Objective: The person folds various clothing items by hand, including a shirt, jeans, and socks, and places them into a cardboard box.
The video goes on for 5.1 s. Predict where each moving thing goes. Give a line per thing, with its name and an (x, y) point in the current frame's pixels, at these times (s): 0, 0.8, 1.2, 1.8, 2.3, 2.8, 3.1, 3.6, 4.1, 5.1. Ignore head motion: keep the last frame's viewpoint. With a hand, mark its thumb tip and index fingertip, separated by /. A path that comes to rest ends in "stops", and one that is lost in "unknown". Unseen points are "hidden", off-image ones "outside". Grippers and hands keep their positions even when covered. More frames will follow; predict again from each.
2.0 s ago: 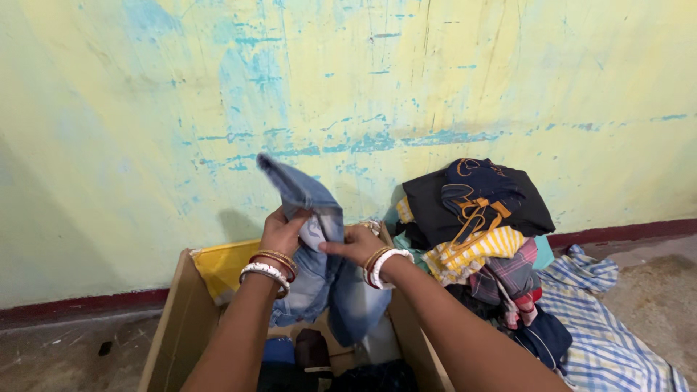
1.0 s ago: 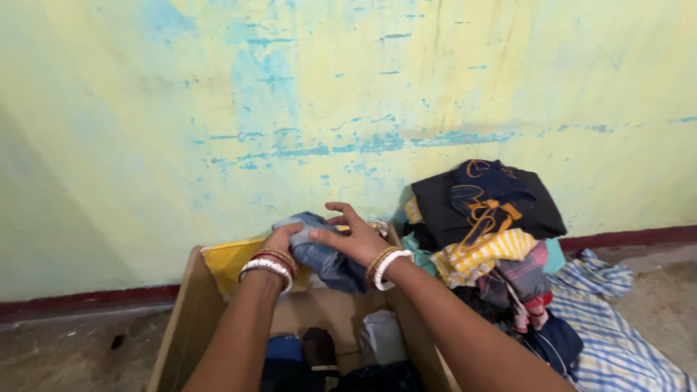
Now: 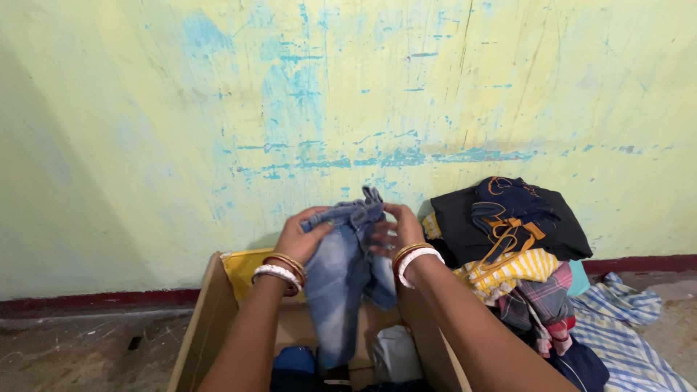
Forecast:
small faded blue jeans: (343, 267) (342, 254) (338, 254) (356, 269) (349, 270) (345, 269) (350, 266) (344, 255) (345, 271) (332, 297)
left hand: (331, 227)/(334, 214) (329, 208)/(314, 208) (332, 216)/(316, 188) (338, 226)/(337, 217) (329, 213)/(339, 216) (320, 212)/(329, 215) (325, 211)/(335, 219) (330, 224)/(335, 222) (323, 238)/(289, 242) (314, 219)/(311, 222)
right hand: (391, 207)/(381, 207) (357, 216)/(371, 212) (362, 213)/(356, 203) (360, 212)/(356, 211) (364, 213)/(357, 217) (357, 225)/(345, 232) (359, 225)/(351, 230) (362, 214)/(351, 222) (350, 232)/(346, 232) (372, 224)/(378, 223)

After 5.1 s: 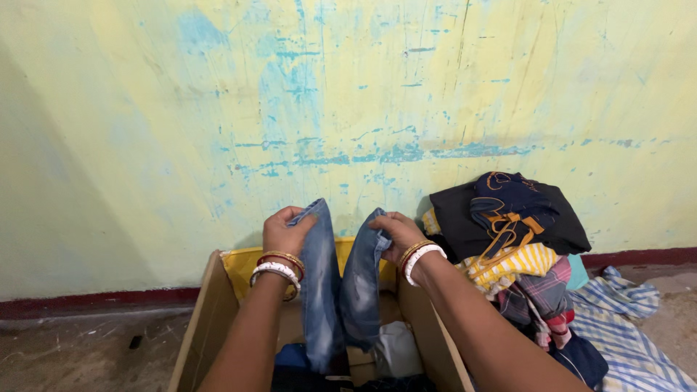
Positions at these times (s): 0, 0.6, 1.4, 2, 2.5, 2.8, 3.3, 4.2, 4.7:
small faded blue jeans: (332, 294) (345, 266) (359, 272) (356, 257) (342, 257) (362, 269) (348, 254) (343, 253) (354, 259)
left hand: (313, 216)/(310, 219) (348, 215)/(341, 215) (345, 234)/(345, 222) (343, 231)/(341, 222) (319, 206)/(321, 206) (346, 236)/(346, 233) (314, 205)/(319, 205) (321, 228)/(326, 236) (338, 230)/(346, 216)
right hand: (372, 221)/(378, 219) (364, 211)/(367, 204) (362, 209)/(359, 208) (362, 221)/(358, 225) (358, 237)/(353, 238) (370, 221)/(364, 223) (356, 238)/(353, 239) (355, 223)/(348, 229) (364, 213)/(357, 219)

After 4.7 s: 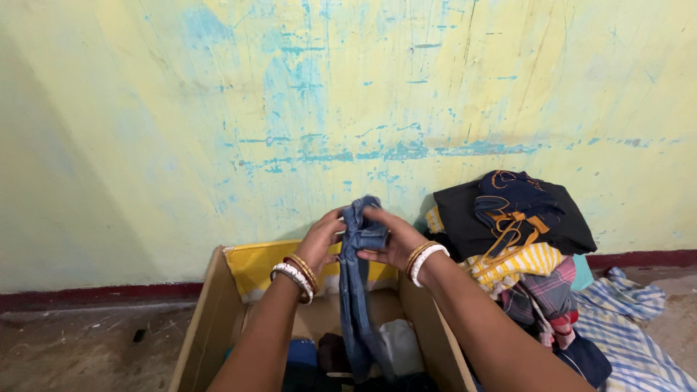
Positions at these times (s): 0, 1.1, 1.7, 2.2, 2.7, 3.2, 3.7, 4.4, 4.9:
small faded blue jeans: (357, 256) (356, 233) (347, 233) (351, 227) (360, 236) (362, 234) (362, 233) (347, 218) (344, 216)
left hand: (341, 227)/(349, 213) (363, 252)/(333, 202) (322, 225)/(323, 197) (348, 239)/(345, 194) (361, 262)/(348, 196) (355, 245)/(364, 215) (370, 235)/(358, 195) (301, 209)/(337, 210) (291, 205)/(335, 193)
right hand: (368, 210)/(361, 216) (380, 195)/(374, 199) (370, 218)/(365, 221) (372, 216)/(361, 222) (361, 229)/(364, 196) (368, 210)/(377, 194) (371, 221)/(372, 190) (378, 200)/(376, 176) (370, 206)/(381, 184)

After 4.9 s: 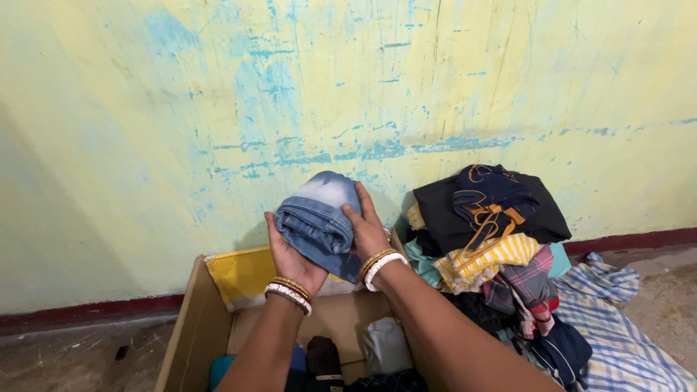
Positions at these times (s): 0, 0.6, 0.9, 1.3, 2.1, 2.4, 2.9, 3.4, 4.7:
small faded blue jeans: (320, 220) (320, 216) (337, 207) (393, 203) (486, 165) (488, 178) (483, 186) (482, 193) (495, 196)
left hand: (264, 212)/(310, 197) (266, 206)/(308, 195) (292, 201)/(320, 191) (357, 195)/(383, 198) (470, 160)/(455, 141) (478, 184)/(476, 162) (481, 192)/(468, 173) (492, 193)/(481, 180) (473, 219)/(462, 193)
right hand: (346, 209)/(357, 186) (341, 209)/(356, 179) (361, 201)/(386, 181) (421, 195)/(417, 195) (521, 153)/(528, 150) (501, 161)/(510, 143) (487, 177)/(502, 168) (497, 181)/(506, 180) (484, 205)/(512, 181)

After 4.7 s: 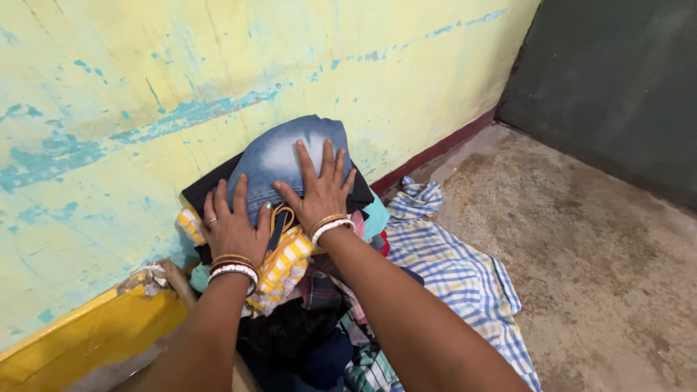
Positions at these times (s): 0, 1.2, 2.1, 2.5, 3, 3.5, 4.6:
left hand: (269, 208)/(243, 177) (265, 215)/(230, 181) (163, 287)/(116, 244) (46, 378)/outside outside outside outside
right hand: (275, 186)/(299, 142) (281, 197)/(303, 158) (213, 215)/(243, 167) (104, 297)/(128, 233) outside outside outside

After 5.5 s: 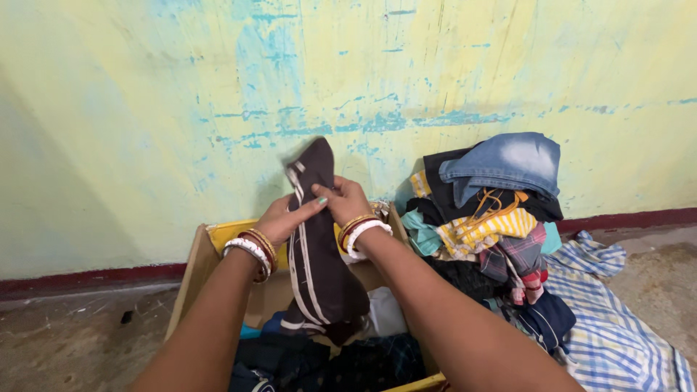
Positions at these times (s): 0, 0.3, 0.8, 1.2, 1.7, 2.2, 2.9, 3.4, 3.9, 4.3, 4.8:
dark brown garment with white stripes: (318, 245) (318, 241) (317, 242) (317, 239) (326, 233) (321, 249) (346, 262) (322, 262) (326, 240) (316, 246) (312, 237)
left hand: (317, 203)/(315, 199) (304, 199)/(307, 193) (304, 196)/(305, 189) (303, 205)/(307, 199) (307, 211)/(310, 215) (295, 190)/(301, 194) (318, 216)/(306, 191) (300, 208)/(310, 213) (301, 214)/(308, 188) (298, 195)/(303, 184) (293, 203)/(299, 180)
right hand: (315, 186)/(311, 184) (319, 189)/(319, 189) (316, 207)/(313, 203) (317, 206)/(324, 206) (329, 192)/(331, 206) (312, 231)/(313, 232) (331, 211)/(336, 207) (333, 215)/(337, 201) (330, 205)/(335, 192) (314, 204)/(321, 196) (321, 206)/(327, 179)

